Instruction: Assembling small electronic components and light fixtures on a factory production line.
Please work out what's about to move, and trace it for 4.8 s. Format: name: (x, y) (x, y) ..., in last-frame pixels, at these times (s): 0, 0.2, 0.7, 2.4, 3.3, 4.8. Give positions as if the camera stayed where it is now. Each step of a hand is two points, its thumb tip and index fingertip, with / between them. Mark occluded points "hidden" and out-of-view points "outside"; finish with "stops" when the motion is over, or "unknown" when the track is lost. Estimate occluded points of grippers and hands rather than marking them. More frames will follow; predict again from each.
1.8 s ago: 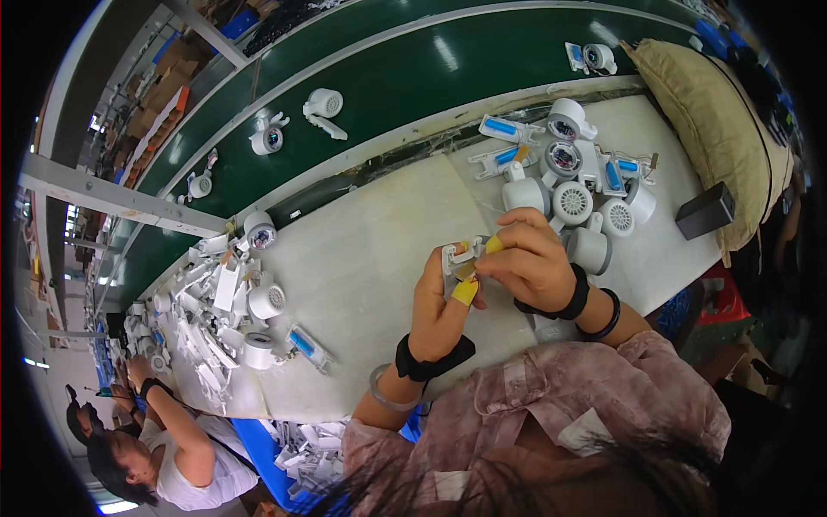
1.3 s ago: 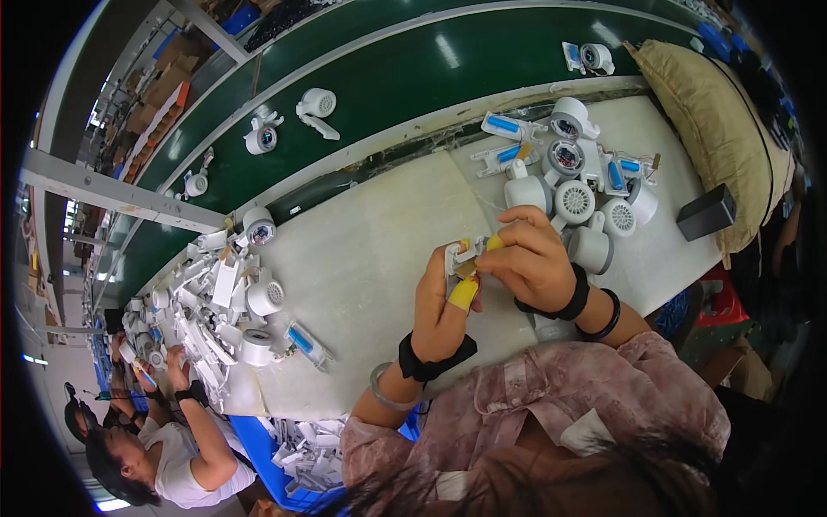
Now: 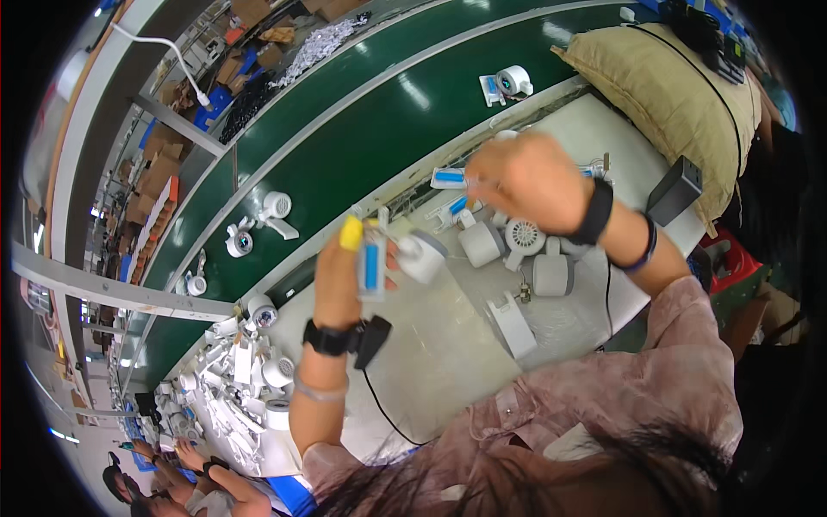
white handheld fan with open battery handle: (393, 261) (353, 164) (246, 239) stops
white handheld fan with lit display: (507, 84) (501, 88) (493, 89) (402, 296) (403, 314) (418, 323)
left hand: (352, 229)/(380, 234) (322, 151)/(342, 153) (330, 185)/(314, 178) (407, 317)/(416, 313) (432, 333)/(413, 317) (419, 325)/(430, 302)
right hand: (476, 199)/(475, 184) (508, 89)/(507, 86) (502, 94)/(498, 64) (428, 291)/(408, 241) (443, 324)/(432, 318) (452, 318)/(443, 312)

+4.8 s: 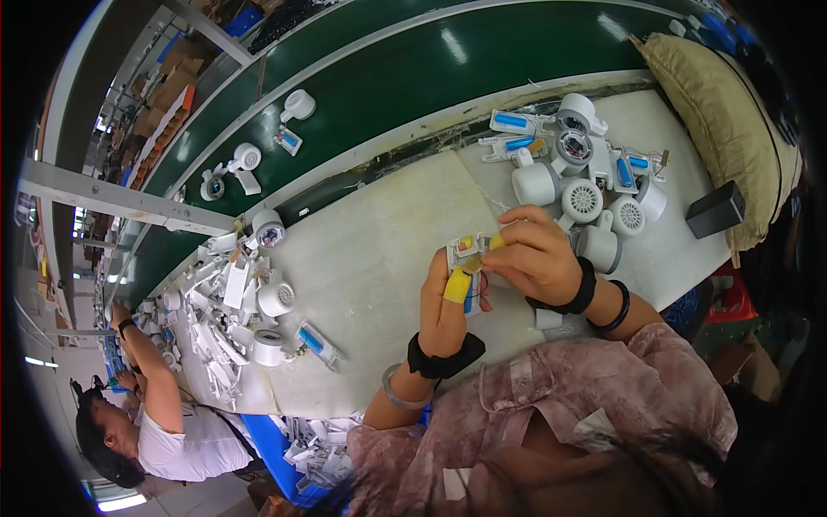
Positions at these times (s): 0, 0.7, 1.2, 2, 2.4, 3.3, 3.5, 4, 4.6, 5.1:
white handheld fan with lit display: (470, 266) (472, 266) (472, 263) (474, 260) (489, 235) (440, 249) (450, 255) (472, 234) (458, 232) (457, 235)
left hand: (460, 270)/(475, 246) (469, 279)/(475, 246) (470, 274)/(476, 246) (437, 281)/(440, 268) (450, 277)/(449, 259) (416, 257)/(416, 244) (456, 267)/(430, 232) (460, 247)/(420, 202) (449, 245)/(407, 207) (447, 247)/(407, 207)
right hand: (494, 269)/(491, 261) (494, 270)/(489, 260) (494, 269)/(490, 261) (487, 283)/(466, 223) (506, 247)/(488, 193) (465, 250)/(458, 199) (458, 275)/(453, 249) (486, 243)/(488, 231) (501, 231)/(492, 223) (496, 237)/(488, 229)

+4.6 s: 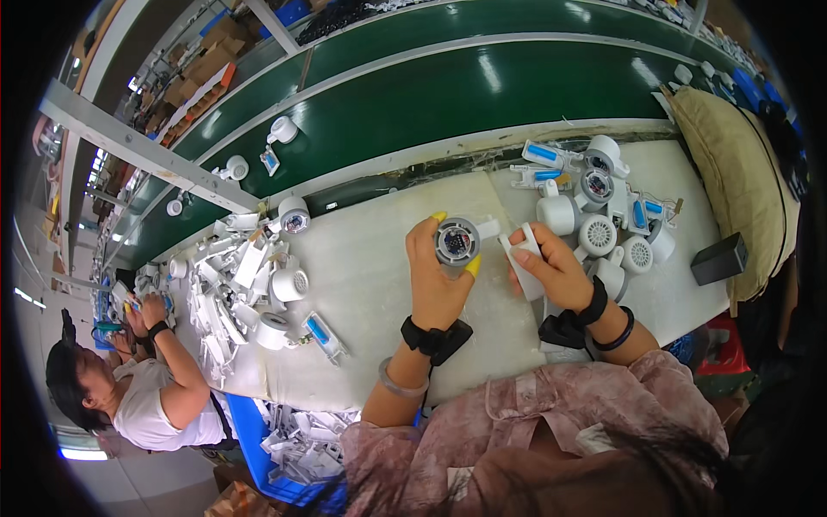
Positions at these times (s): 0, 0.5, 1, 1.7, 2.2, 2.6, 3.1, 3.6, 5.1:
white handheld fan with lit display: (486, 246) (473, 254) (472, 253) (470, 255) (526, 247) (501, 261) (351, 177) (308, 158) (308, 158)
white handheld fan with gray rim: (605, 282) (605, 282) (605, 282) (605, 282) (605, 282) (605, 282) (605, 282) (605, 282) (492, 280)
left hand: (469, 260)/(436, 217) (467, 261)/(437, 217) (470, 263)/(440, 217) (471, 265)/(442, 219) (486, 284)/(460, 239) (444, 258)/(447, 242) (315, 177)/(326, 163) (419, 196)/(423, 184) (477, 259)/(495, 252)
right hand: (521, 253)/(513, 244) (515, 257)/(508, 250) (516, 261)/(509, 255) (514, 260)/(507, 254) (524, 259)/(484, 232) (511, 283)/(495, 262) (531, 283)/(521, 275) (593, 267)/(590, 259) (529, 280)/(530, 271)

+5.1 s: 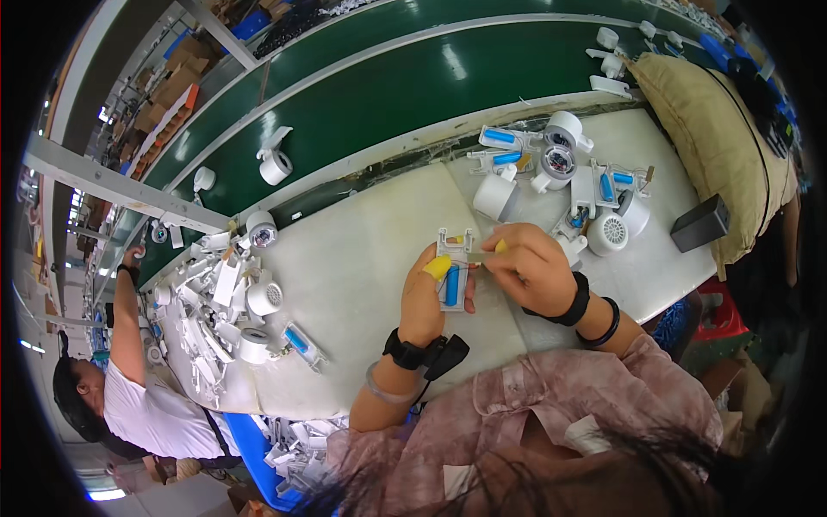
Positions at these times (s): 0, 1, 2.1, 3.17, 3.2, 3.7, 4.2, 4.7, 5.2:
white handheld fan with gray rim: (456, 271) (473, 274) (476, 273) (477, 255) (463, 242) (316, 127) (296, 142) stops
white handheld fan with round grille: (578, 218) (578, 218) (578, 218) (578, 218) (578, 218) (578, 218) (531, 294) (549, 295) (540, 292)
left hand: (441, 252)/(460, 243) (467, 276)/(478, 249) (473, 280)/(481, 254) (432, 229)/(459, 234) (414, 211)/(442, 218) (327, 145)/(313, 141) (492, 268)/(518, 243) (510, 273)/(534, 256) (503, 273)/(519, 247)
right hand: (496, 267)/(494, 258) (491, 276)/(492, 266) (493, 271)/(496, 263) (499, 251)/(500, 233) (504, 251)/(504, 232) (572, 222)/(574, 201) (520, 343)/(509, 303) (559, 302)/(553, 274) (527, 292)/(520, 279)

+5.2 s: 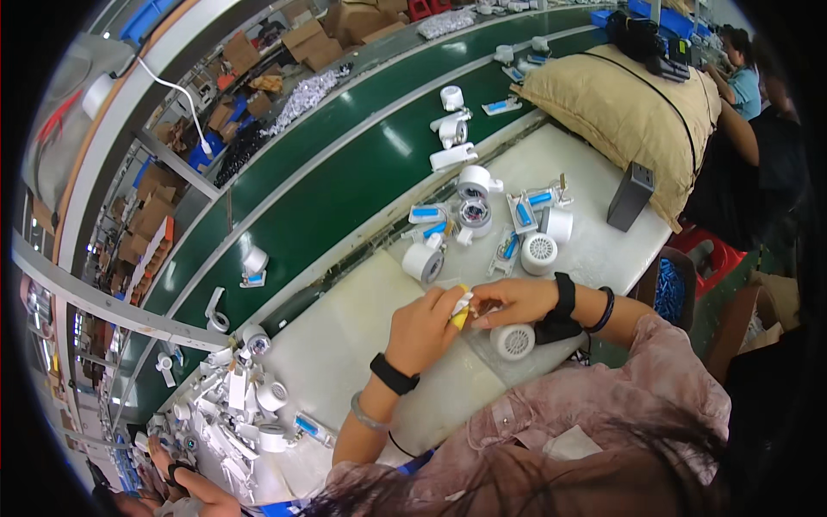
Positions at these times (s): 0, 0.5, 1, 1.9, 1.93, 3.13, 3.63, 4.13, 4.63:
white handheld fan with round grille: (491, 326) (420, 337) (380, 319) (369, 326) (369, 326) (356, 317) (374, 310) (245, 255) (245, 255)
white handheld fan with flat handle: (452, 143) (452, 143) (452, 143) (452, 143) (452, 143) (452, 143) (452, 143) (452, 143) (407, 147)
left hand: (454, 321)/(459, 295) (412, 346)/(407, 319) (404, 324)/(400, 308) (429, 336)/(424, 310) (430, 337)/(425, 311) (431, 334)/(430, 309) (365, 289)/(384, 285) (327, 219)/(312, 209) (404, 198)/(385, 176)
right hand: (480, 329)/(474, 321) (445, 334)/(439, 331) (453, 337)/(445, 331) (450, 329)/(439, 320) (450, 329)/(439, 321) (449, 328)/(440, 320) (450, 311)/(439, 296) (444, 311)/(435, 303) (449, 316)/(441, 310)

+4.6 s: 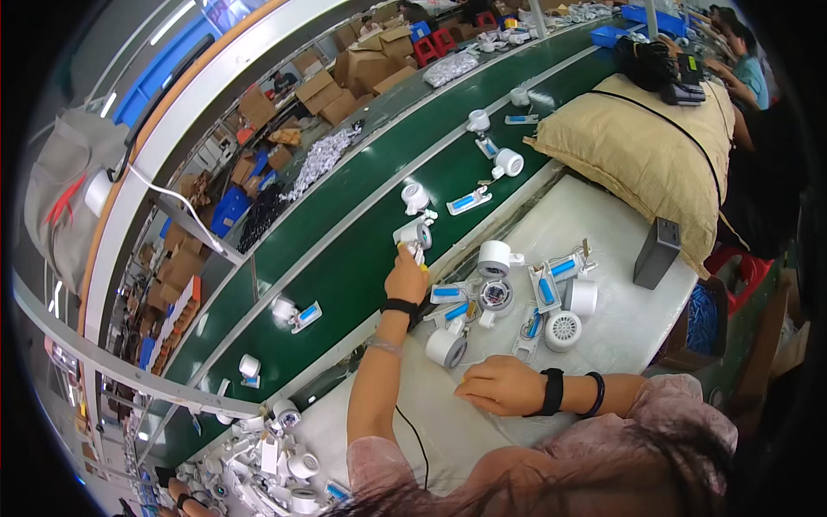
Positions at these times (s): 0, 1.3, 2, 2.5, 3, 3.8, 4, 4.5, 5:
white handheld fan with flat handle: (415, 242) (466, 463) (439, 455) (430, 423) (438, 414) (440, 412) (444, 411) (441, 409) (323, 386)
left hand: (424, 270)/(403, 248) (432, 407)/(431, 384) (435, 393)/(438, 377) (454, 393)/(456, 379) (465, 401)/(459, 379) (462, 409)/(459, 380) (467, 407)/(460, 378) (460, 400)/(460, 378) (327, 339)/(345, 334)

